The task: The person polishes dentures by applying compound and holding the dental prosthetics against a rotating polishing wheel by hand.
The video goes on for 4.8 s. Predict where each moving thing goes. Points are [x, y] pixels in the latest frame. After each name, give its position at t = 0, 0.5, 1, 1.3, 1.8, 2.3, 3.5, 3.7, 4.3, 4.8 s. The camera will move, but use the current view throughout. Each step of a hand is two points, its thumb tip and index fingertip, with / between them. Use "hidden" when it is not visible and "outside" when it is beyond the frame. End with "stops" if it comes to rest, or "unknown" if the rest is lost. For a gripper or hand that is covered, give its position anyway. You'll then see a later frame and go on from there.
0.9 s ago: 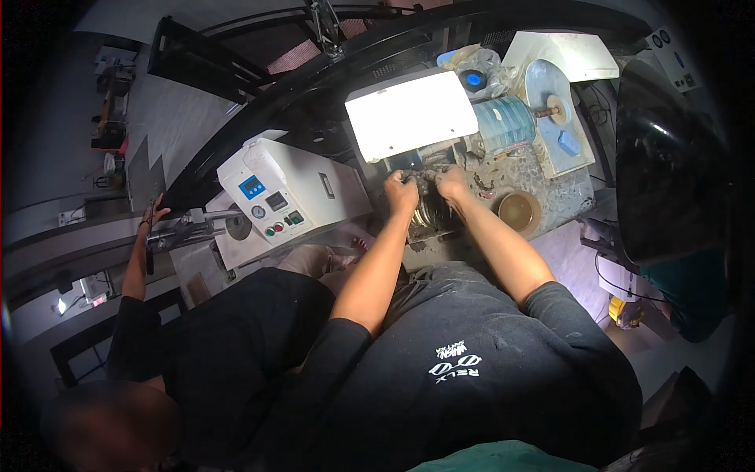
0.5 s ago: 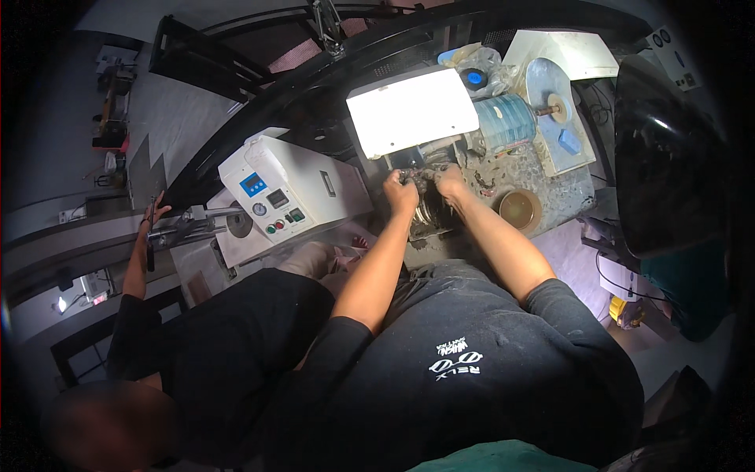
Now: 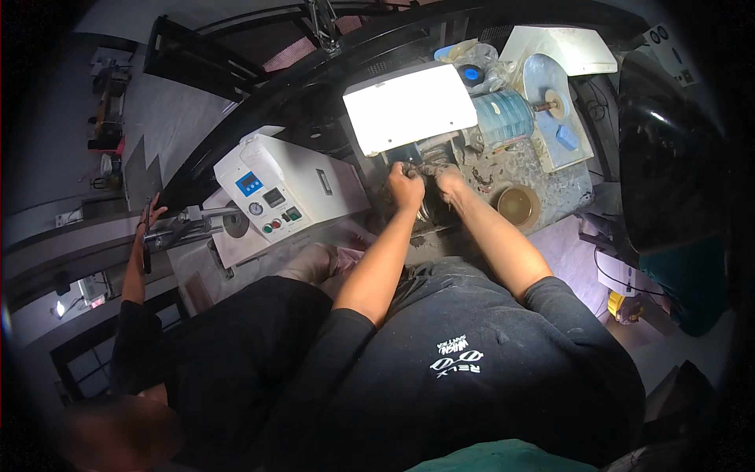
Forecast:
right hand: [431, 169]/[431, 176] [429, 164]/[433, 170] [422, 168]/[425, 171] [427, 168]/[429, 172] [422, 167]/[427, 171] [421, 230]/[421, 225] [430, 170]/[432, 168] [436, 170]/[434, 171] [434, 167]/[441, 167] [435, 216]/[434, 189]

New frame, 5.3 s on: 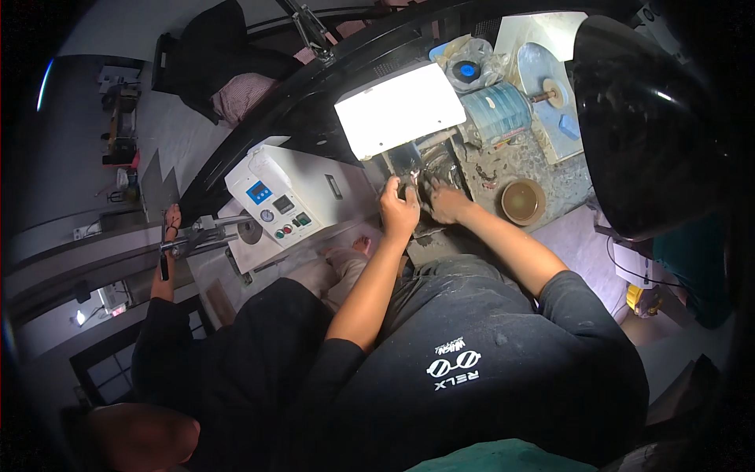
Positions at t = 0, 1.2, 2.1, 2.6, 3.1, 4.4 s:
small pink denture: [412, 177] [450, 176] [440, 172] [415, 181] [422, 168] [422, 175]
left hand: [407, 186]/[406, 184] [448, 186]/[444, 183] [435, 184]/[432, 180] [413, 183]/[408, 180] [417, 169]/[412, 166] [414, 175]/[412, 174]
right hand: [432, 207]/[432, 187] [427, 230]/[440, 227] [431, 212]/[441, 212] [432, 184]/[430, 171] [437, 166]/[442, 169] [432, 173]/[429, 171]

